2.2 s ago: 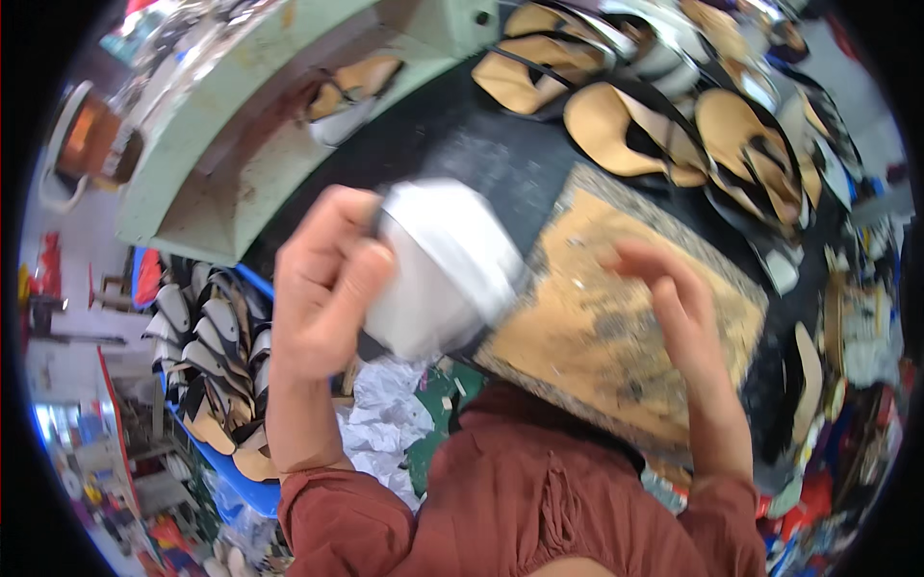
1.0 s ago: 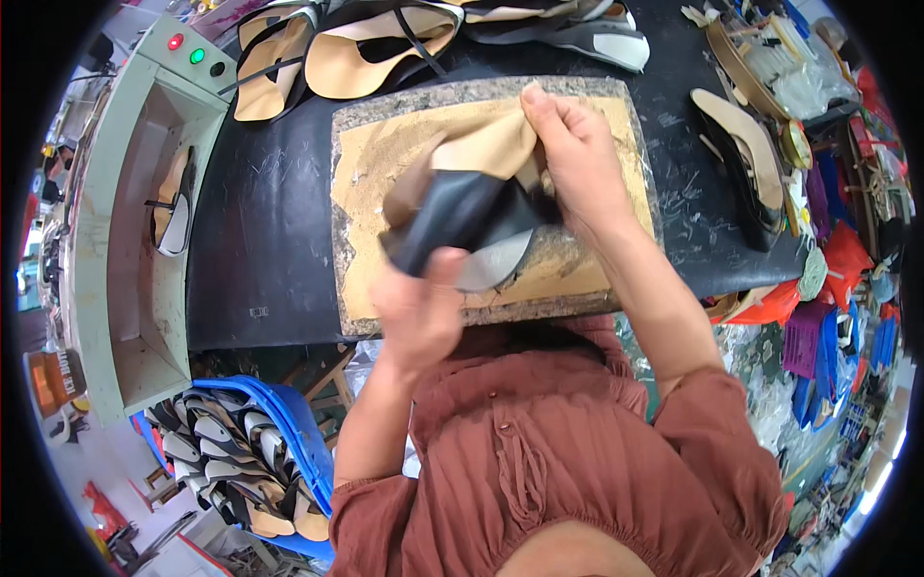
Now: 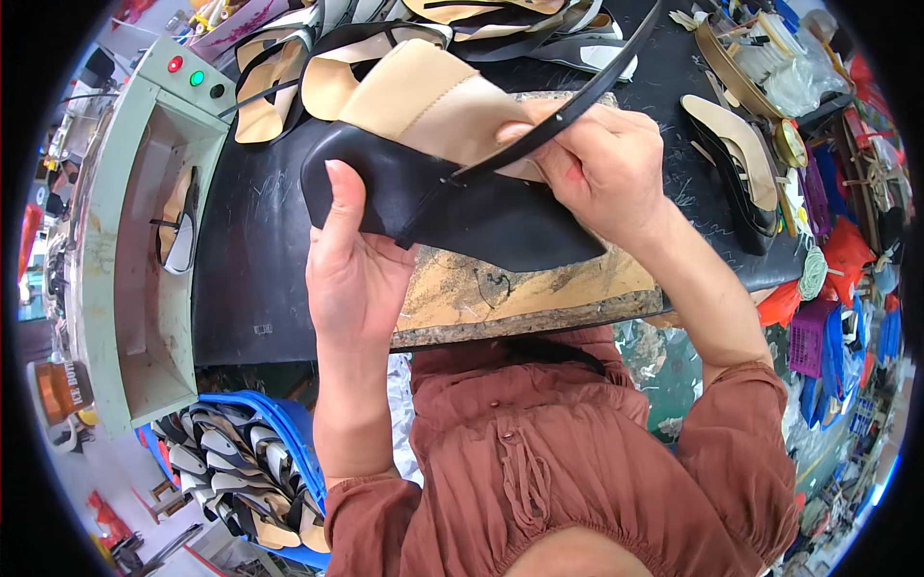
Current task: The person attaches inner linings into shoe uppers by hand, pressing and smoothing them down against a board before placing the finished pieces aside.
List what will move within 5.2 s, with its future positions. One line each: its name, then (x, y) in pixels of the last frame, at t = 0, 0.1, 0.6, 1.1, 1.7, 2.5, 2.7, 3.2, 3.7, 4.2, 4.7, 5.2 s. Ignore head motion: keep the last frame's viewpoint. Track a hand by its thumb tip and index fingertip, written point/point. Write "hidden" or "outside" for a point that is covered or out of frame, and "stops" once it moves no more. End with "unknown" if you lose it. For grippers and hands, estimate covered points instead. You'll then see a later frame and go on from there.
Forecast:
black and white shoe upper with tan lining: (440, 166) (438, 170) (455, 160) (478, 174) (502, 175) (492, 195) (518, 176) (491, 181) (452, 188) (427, 193) (395, 206) (405, 207)
left hand: (312, 173)/(363, 127) (321, 172)/(372, 124) (472, 216)/(463, 174) (561, 311)/(525, 179) (471, 220)/(471, 219) (450, 198)/(451, 204) (478, 196)/(481, 196) (429, 200)/(425, 196) (394, 211)/(399, 203) (402, 230)/(399, 232) (382, 243)/(375, 244) (377, 240)/(364, 234)
right hand: (519, 137)/(514, 121) (526, 147)/(525, 133) (487, 139)/(495, 96) (517, 257)/(509, 241) (535, 244)/(534, 234) (506, 182)/(505, 164) (507, 237)/(500, 225) (494, 242)/(494, 230) (476, 243)/(472, 230) (468, 232)/(468, 225) (447, 250)/(424, 229) (445, 249)/(437, 237)

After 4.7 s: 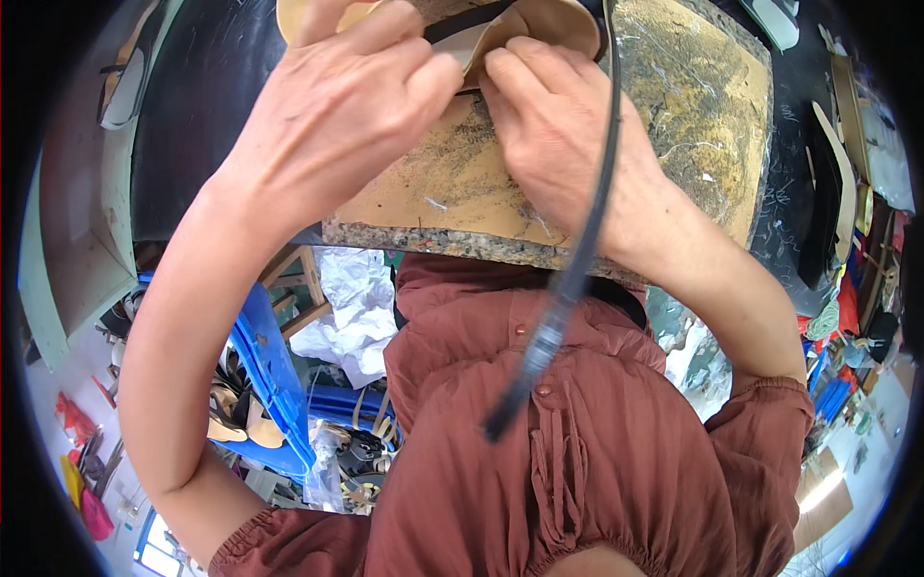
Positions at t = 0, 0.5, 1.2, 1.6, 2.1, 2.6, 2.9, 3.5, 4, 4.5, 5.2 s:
black and white shoe upper with tan lining: (469, 32) (487, 37) (447, 55) (408, 70) (397, 67) (415, 8) outside (602, 97) (594, 91) (504, 71) (697, 153)
left hand: (429, 82)/(420, 79) (419, 75)/(399, 61) (387, 91)/(376, 87) (362, 112)/(360, 111) (341, 103)/(351, 81) (547, 78)/(522, 42) outside (568, 93)/(566, 35) (538, 18)/outside (458, 55)/(417, 28) (589, 98)/(561, 115)
right hand: (523, 122)/(498, 81) (523, 120)/(516, 99) (482, 193)/(472, 84) (455, 219)/(414, 99) (408, 201)/(389, 108) outside (650, 156)/(629, 33) (642, 123)/(654, 118) (644, 133)/(651, 114) (591, 49)/(593, 31) (808, 126)/(795, 101)

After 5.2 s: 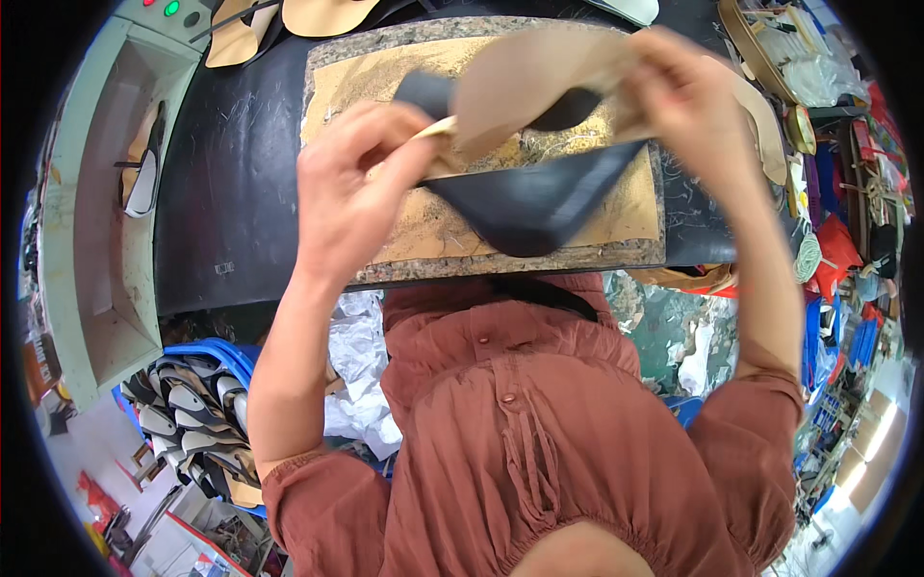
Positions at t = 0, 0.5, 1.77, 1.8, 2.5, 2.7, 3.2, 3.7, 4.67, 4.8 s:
black and white shoe upper with tan lining: (527, 144) (477, 234) (498, 136) (499, 135) (508, 134) (524, 148) (525, 140) (519, 137) (516, 152) (517, 155)
left hand: (429, 143)/(418, 159) (404, 243)/(419, 234) (468, 96)/(452, 84) (469, 96)/(454, 80) (514, 109)/(493, 62) (539, 129)/(516, 62) (534, 107)/(517, 63) (522, 98)/(506, 65) (519, 126)/(503, 108) (517, 126)/(498, 104)
right hand: (635, 73)/(615, 62) (546, 269)/(539, 250) (533, 98)/(536, 102) (531, 97)/(536, 100) (556, 100)/(564, 112) (556, 191)/(551, 167) (527, 222)/(547, 142) (540, 202)/(550, 144) (564, 155)/(575, 143) (565, 153)/(572, 143)

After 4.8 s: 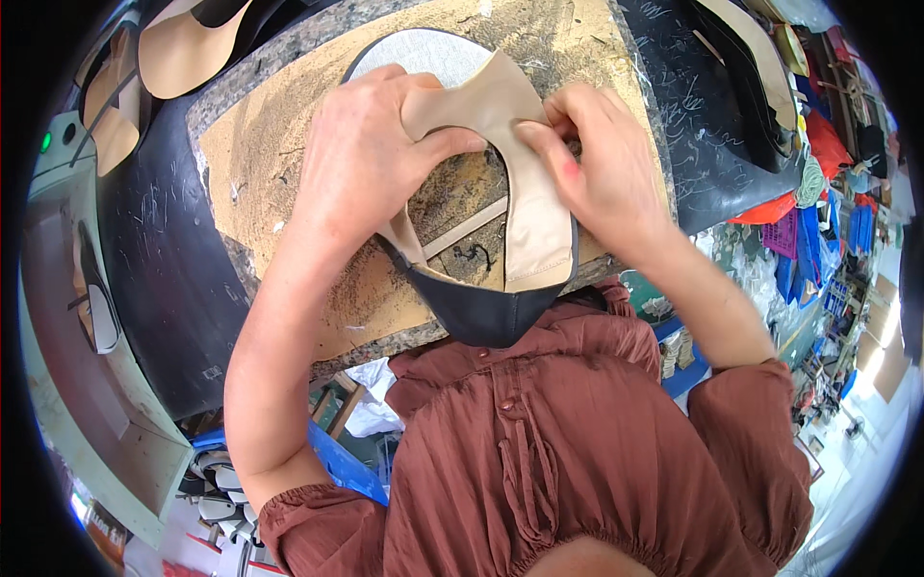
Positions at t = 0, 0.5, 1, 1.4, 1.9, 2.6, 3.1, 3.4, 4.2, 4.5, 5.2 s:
black and white shoe upper with tan lining: (476, 166) (473, 170) (468, 168) (470, 143) (447, 150) (436, 175) (451, 155) (447, 151) (409, 172) (410, 186) (331, 165)
left hand: (467, 131)/(432, 105) (464, 114)/(430, 92) (425, 76)/(389, 90) (443, 41)/(414, 50) (437, 50)/(392, 70) (361, 238)/(335, 165) (437, 141)/(394, 137) (397, 132)/(361, 146) (374, 316)/(414, 279) (392, 330)/(412, 314) (352, 343)/(353, 331)
right hand: (538, 143)/(544, 129) (515, 189)/(519, 93) (491, 123)/(500, 40) (543, 208)/(524, 120) (504, 202)/(449, 79) (399, 164)/(376, 168) (480, 159)/(444, 104) (458, 192)/(419, 108) (395, 124)/(377, 83) (356, 128)/(401, 79) (448, 324)/(378, 251)

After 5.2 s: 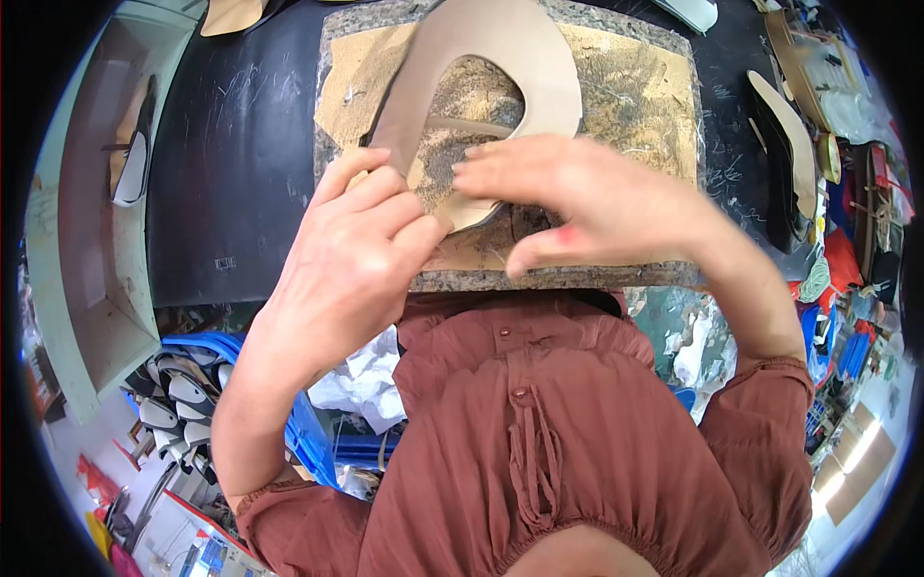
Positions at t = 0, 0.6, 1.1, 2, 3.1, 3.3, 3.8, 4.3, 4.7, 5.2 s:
black and white shoe upper with tan lining: (476, 94) (518, 97) (790, 116) (789, 141) stops
black and white shoe upper with tan lining: (133, 147) (133, 147) (133, 147) (133, 147) (397, 258) (447, 195) (461, 172) (492, 86) (498, 51) (486, 46)
black and white shoe upper with tan lining: hidden outside outside (197, 83) (111, 298) stops
left hand: (415, 251)/(425, 237) (493, 223)/(496, 205) (532, 163)/(541, 152) (191, 183)/(181, 168) (266, 217)/(313, 194) (416, 159)/(428, 140) (522, 161)/(519, 116) (279, 54)/outside (541, 126)/(573, 9) (410, 65)/outside
right hand: (509, 264)/(474, 181) (548, 275)/(537, 227) (800, 201)/(804, 206) outside (404, 261)/(353, 240) (527, 142)/(491, 108) (572, 97)/(570, 86) (798, 74)/(741, 63) (789, 5)/(728, 18) (677, 96)/(640, 59)

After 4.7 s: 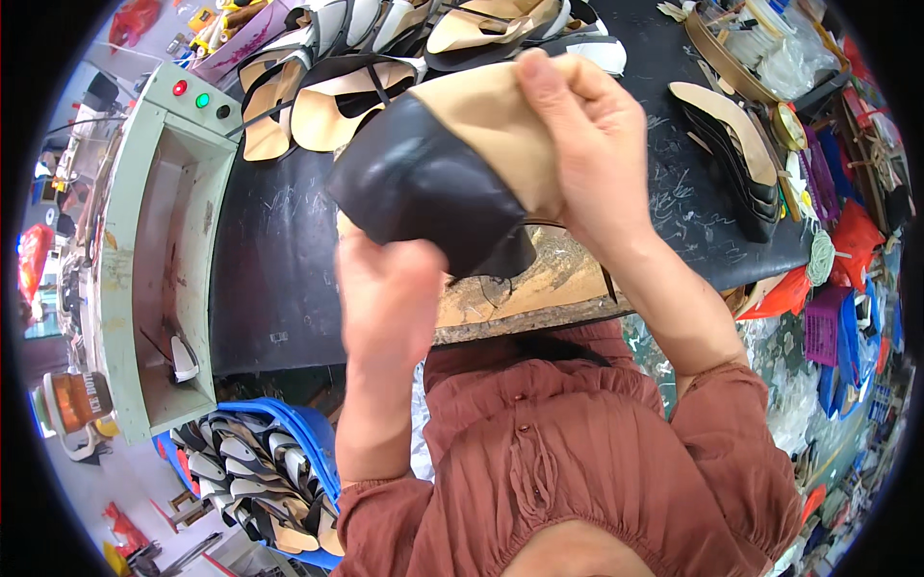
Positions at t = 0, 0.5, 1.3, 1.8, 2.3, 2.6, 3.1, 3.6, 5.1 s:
black and white shoe upper with tan lining: (448, 166) (443, 162) (451, 147) (500, 194) (490, 194) (506, 180) (448, 211) (424, 193) (393, 214)
left hand: (402, 219)/(415, 154) (359, 203)/(404, 150) (426, 190)/(431, 177) (472, 208)/(467, 198) (544, 172)/(555, 159) (513, 180)/(547, 152) (486, 182)/(504, 159) (431, 201)/(430, 187) (388, 257)/(384, 259)
right hand: (512, 63)/(500, 100) (484, 170)/(471, 157) (511, 173)/(507, 165) (524, 206)/(531, 193) (515, 223)/(513, 212) (512, 243)/(506, 231) (499, 248)/(497, 238) (465, 236)/(471, 228) (440, 260)/(433, 242)

